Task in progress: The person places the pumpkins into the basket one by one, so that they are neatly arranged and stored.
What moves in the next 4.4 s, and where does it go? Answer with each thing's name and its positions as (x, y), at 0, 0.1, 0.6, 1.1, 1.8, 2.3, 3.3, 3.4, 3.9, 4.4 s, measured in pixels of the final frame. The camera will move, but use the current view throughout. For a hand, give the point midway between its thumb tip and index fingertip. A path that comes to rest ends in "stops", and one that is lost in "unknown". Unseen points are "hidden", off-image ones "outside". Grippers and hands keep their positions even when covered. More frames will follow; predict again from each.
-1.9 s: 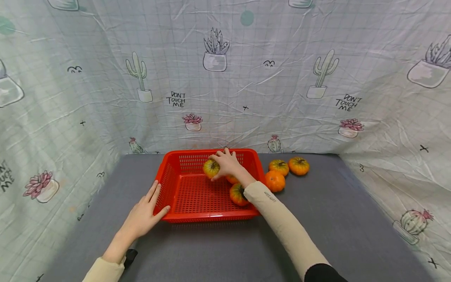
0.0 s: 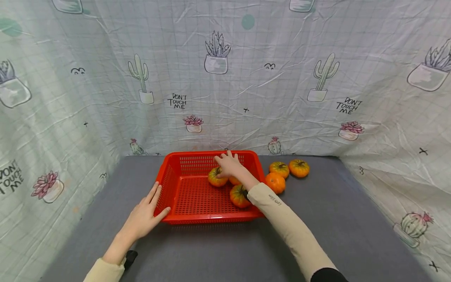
right hand: (213, 170) (213, 169) (228, 161) (262, 166) (298, 165) (306, 161) (299, 163) stops

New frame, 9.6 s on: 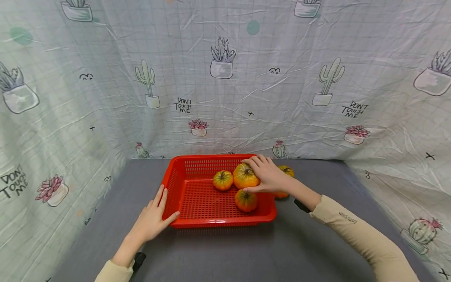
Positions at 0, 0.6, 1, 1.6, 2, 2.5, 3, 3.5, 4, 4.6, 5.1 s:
small yellow-orange pumpkin: (246, 177) (228, 185) (225, 191) (223, 195) (222, 196) stops
right hand: (241, 177) (222, 188) (220, 194) (219, 196) (218, 197) (221, 197) (228, 190) (241, 186) (262, 182) (281, 173) (284, 168)

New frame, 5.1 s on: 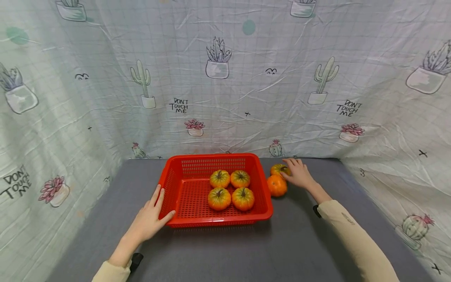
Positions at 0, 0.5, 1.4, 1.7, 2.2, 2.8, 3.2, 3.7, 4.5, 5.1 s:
small yellow-orange pumpkin: (280, 172) (279, 171) (283, 171) (287, 172) (291, 173) (293, 174) (292, 172) (291, 166) (272, 164) (255, 166)
right hand: (280, 167) (276, 166) (277, 168) (282, 169) (287, 173) (290, 175) (289, 173) (287, 167) (267, 166) (251, 165)

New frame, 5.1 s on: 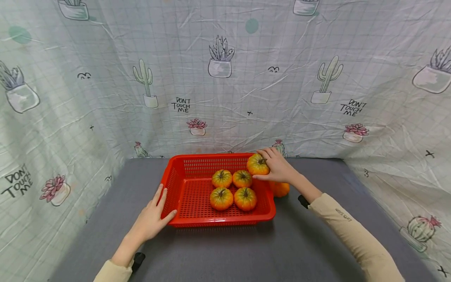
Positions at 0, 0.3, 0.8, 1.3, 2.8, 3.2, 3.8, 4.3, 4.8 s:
small yellow-orange pumpkin: (258, 165) (251, 164) (235, 157) (219, 153) (201, 175) (199, 179) (200, 182) stops
right hand: (253, 164) (246, 163) (230, 155) (215, 151) (196, 175) (196, 178) (196, 177) (196, 175) (199, 175)

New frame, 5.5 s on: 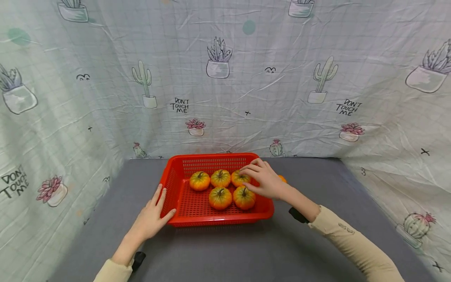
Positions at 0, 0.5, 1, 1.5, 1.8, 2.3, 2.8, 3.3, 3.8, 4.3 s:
small orange pumpkin: (280, 180) (280, 180) (280, 180) (277, 185) (278, 186) (284, 191) (283, 192) (283, 193) stops
right hand: (240, 181) (274, 177) (278, 174) (274, 179) (276, 184) (286, 191) (282, 196) stops

